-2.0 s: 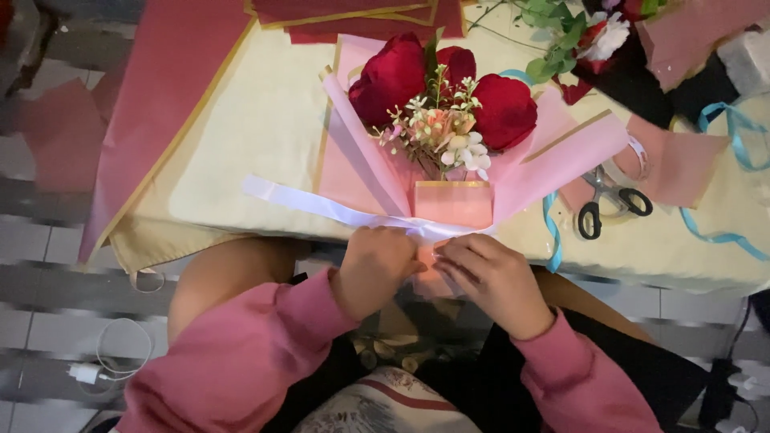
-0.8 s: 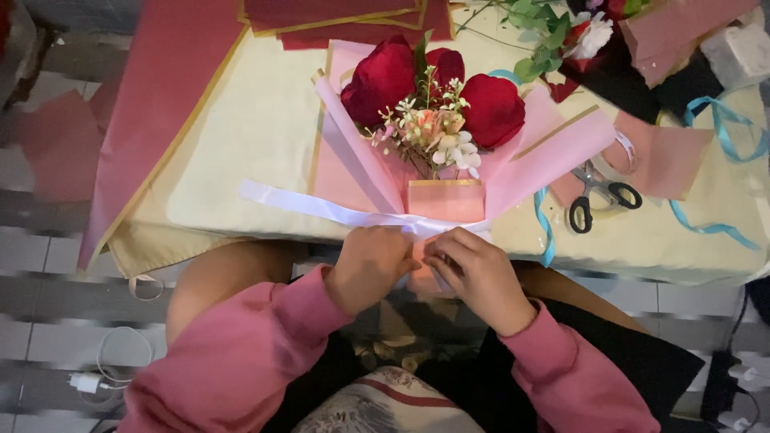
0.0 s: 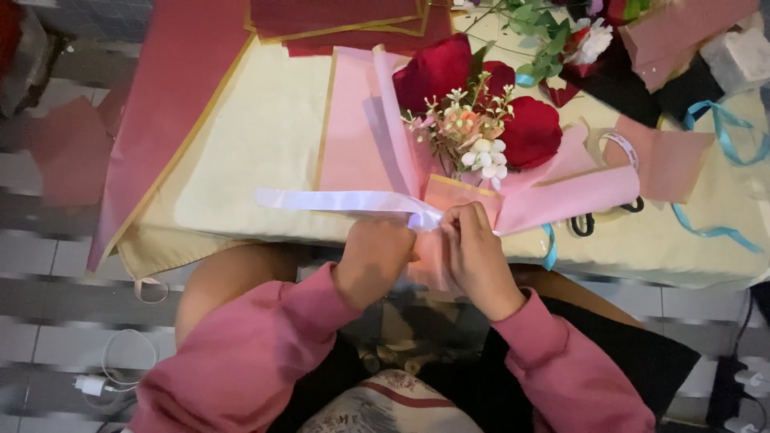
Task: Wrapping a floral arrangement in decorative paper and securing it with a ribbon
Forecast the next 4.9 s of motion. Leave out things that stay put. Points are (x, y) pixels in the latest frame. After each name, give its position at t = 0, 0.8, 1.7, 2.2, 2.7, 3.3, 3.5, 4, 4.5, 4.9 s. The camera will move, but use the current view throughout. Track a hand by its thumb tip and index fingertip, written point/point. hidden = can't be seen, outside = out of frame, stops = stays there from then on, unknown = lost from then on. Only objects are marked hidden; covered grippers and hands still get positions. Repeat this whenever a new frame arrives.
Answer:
red flower bouquet in pink paper: (469, 147) (462, 144) (472, 147) (464, 160) (448, 144) (462, 143) stops
white satin ribbon: (421, 214) (416, 207) (421, 204) (426, 221) (420, 201) (360, 191) (436, 200) (408, 197) stops
left hand: (415, 255)/(401, 249) (420, 256)/(398, 251) (421, 254)/(401, 251) (423, 275)/(402, 273) (419, 251)/(393, 249) (468, 222)/(473, 211) (436, 165)/(443, 167) (281, 68)/(283, 24) (280, 60)/(278, 43) (266, 99)/(273, 110)
right hand: (445, 223)/(446, 226) (434, 231)/(432, 231) (436, 239)/(441, 235) (480, 205)/(477, 197) (498, 202)/(491, 191) (480, 217)/(471, 213) (505, 202)/(491, 198) (440, 228)/(427, 217) (439, 228)/(435, 223) (445, 227)/(438, 220)

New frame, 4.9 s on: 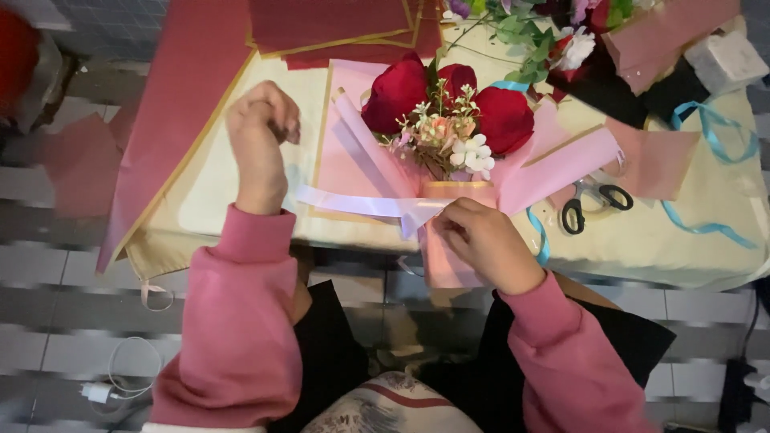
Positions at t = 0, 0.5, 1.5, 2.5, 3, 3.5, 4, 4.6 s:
white satin ribbon: (414, 209) (427, 208) (427, 208) (476, 213) (480, 219) (480, 219) (485, 215) (485, 215)
black-handled scissors: (588, 197) (588, 197) (581, 199) (520, 286) (486, 284) (481, 285) (543, 284) (604, 216)
left hand: (276, 116)/(283, 126) (328, 120)/(333, 107) (352, 110)/(357, 100) (444, 223)/(470, 221) (455, 226)/(450, 226) (455, 225)/(451, 225) (461, 197)/(460, 194) (462, 206)/(456, 199)
right hand: (448, 235)/(442, 228) (601, 201)/(589, 172) (574, 217)/(585, 181) (517, 330)/(525, 302) (471, 315)/(492, 296) (479, 304)/(491, 293) (541, 323)/(530, 275) (611, 221)/(614, 214)

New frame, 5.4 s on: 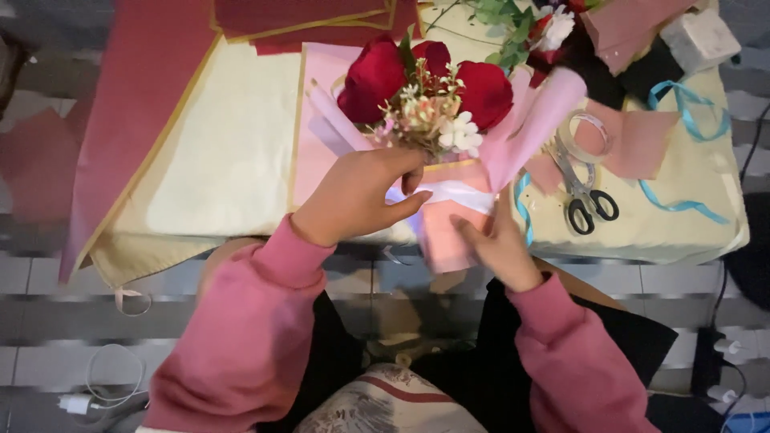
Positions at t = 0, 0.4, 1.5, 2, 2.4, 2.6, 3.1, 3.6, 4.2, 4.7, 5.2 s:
red flower bouquet in pink paper: (438, 135) (420, 125) stops
white satin ribbon: (443, 192) (443, 192) (443, 192) (443, 192) (443, 192) (443, 192) (408, 186) (420, 189) (424, 194) (440, 208) (422, 201)
left hand: (418, 194)/(405, 189) (445, 193)/(442, 200) (426, 149)/(463, 152) (412, 132)/(447, 132) (357, 112)/(393, 113) (360, 116)/(394, 119) (377, 191)/(384, 178) (380, 183)/(380, 181) (396, 192)/(391, 184) (367, 187)/(368, 185) (326, 187)/(341, 171)
right hand: (448, 220)/(505, 173) (523, 193)/(558, 155) (452, 183)/(452, 162) (477, 177)/(482, 169) (416, 254)/(415, 253) (376, 294)/(405, 297) (464, 246)/(451, 239) (511, 233)/(499, 233) (480, 234)/(487, 206) (544, 212)/(543, 204) (537, 205)/(522, 184)

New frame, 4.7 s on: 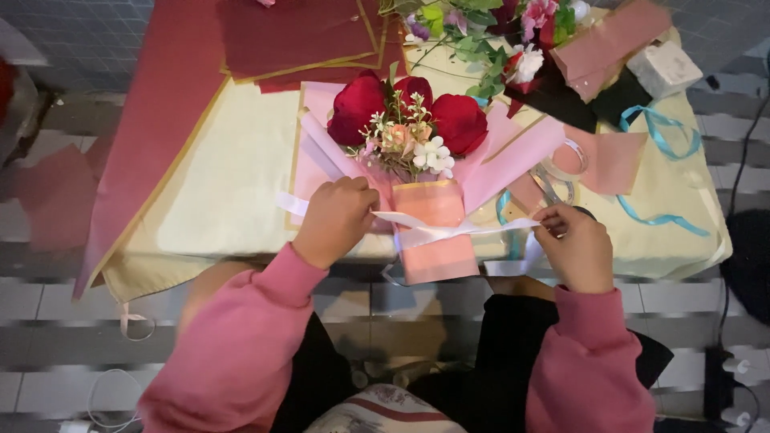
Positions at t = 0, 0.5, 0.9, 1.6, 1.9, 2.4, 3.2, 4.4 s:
red flower bouquet in pink paper: (414, 156) (414, 156) (414, 156) (408, 158) (408, 152) (413, 149) (429, 133) (409, 149)
white satin ribbon: (436, 231) (418, 225) (413, 227) (402, 219) (402, 219) (402, 219) (408, 209) (402, 209)
left hand: (368, 214)/(369, 211) (330, 214)/(344, 199) (391, 247)/(376, 236) (379, 250)/(357, 259) (377, 233)/(377, 255) (387, 215)/(383, 215) (390, 212)/(379, 198) (384, 208)/(371, 207)
right hand: (537, 233)/(536, 225) (528, 226)/(513, 207) (450, 244)/(447, 223) (476, 253)/(477, 271) (434, 245)/(441, 255) (445, 243)/(438, 250) (445, 242)/(437, 246) (455, 233)/(462, 241)

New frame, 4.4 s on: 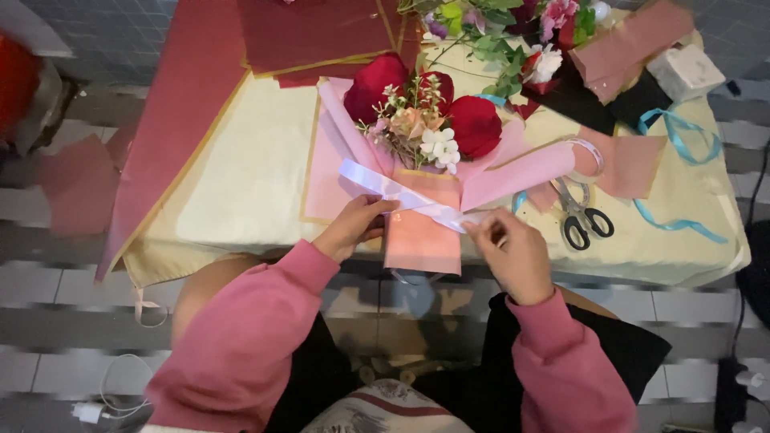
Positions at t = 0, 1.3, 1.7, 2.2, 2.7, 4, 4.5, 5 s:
red flower bouquet in pink paper: (425, 147) (405, 136) stops
left hand: (398, 204)/(385, 203) (352, 200)/(347, 194) (346, 190)/(344, 186) (371, 209)/(367, 190) (381, 191)/(376, 186) (385, 187)/(379, 176) (383, 181)/(375, 167) (377, 188)/(374, 170)
right hand: (469, 231)/(475, 239) (469, 226)/(477, 223) (484, 228)/(496, 227) (467, 237)/(462, 219) (464, 215)/(459, 197) (441, 209)/(452, 207) (443, 212)/(453, 212) (452, 218)/(463, 217)

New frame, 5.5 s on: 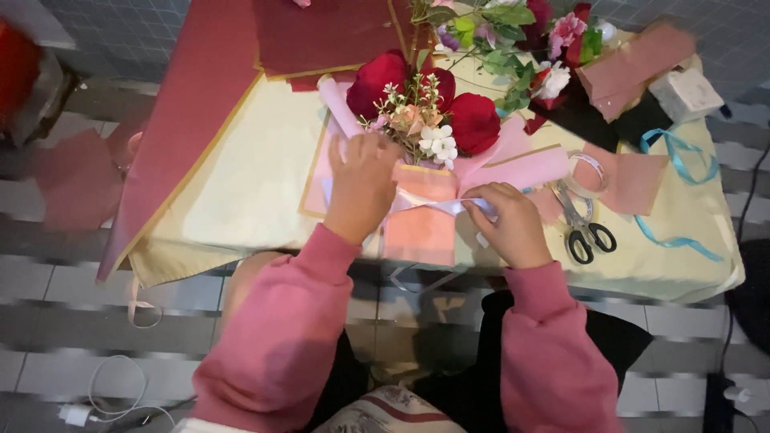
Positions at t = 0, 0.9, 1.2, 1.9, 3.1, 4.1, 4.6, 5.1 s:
white satin ribbon: (423, 203) (421, 202) (419, 204) (428, 195) (429, 187) (432, 168) (443, 173) (449, 177)
left hand: (387, 185)/(389, 150) (382, 185)/(379, 179) (393, 193)/(381, 188) (379, 177)/(374, 184) (382, 152)/(390, 156) (415, 161)/(423, 157) (428, 166)/(418, 159) (449, 206)/(439, 192)
right hand: (469, 206)/(465, 203) (460, 210)/(459, 204) (450, 209)/(462, 208) (474, 201)/(484, 212) (448, 175)/(445, 153) (444, 172)/(437, 154) (435, 165)/(429, 182) (449, 155)/(439, 170)

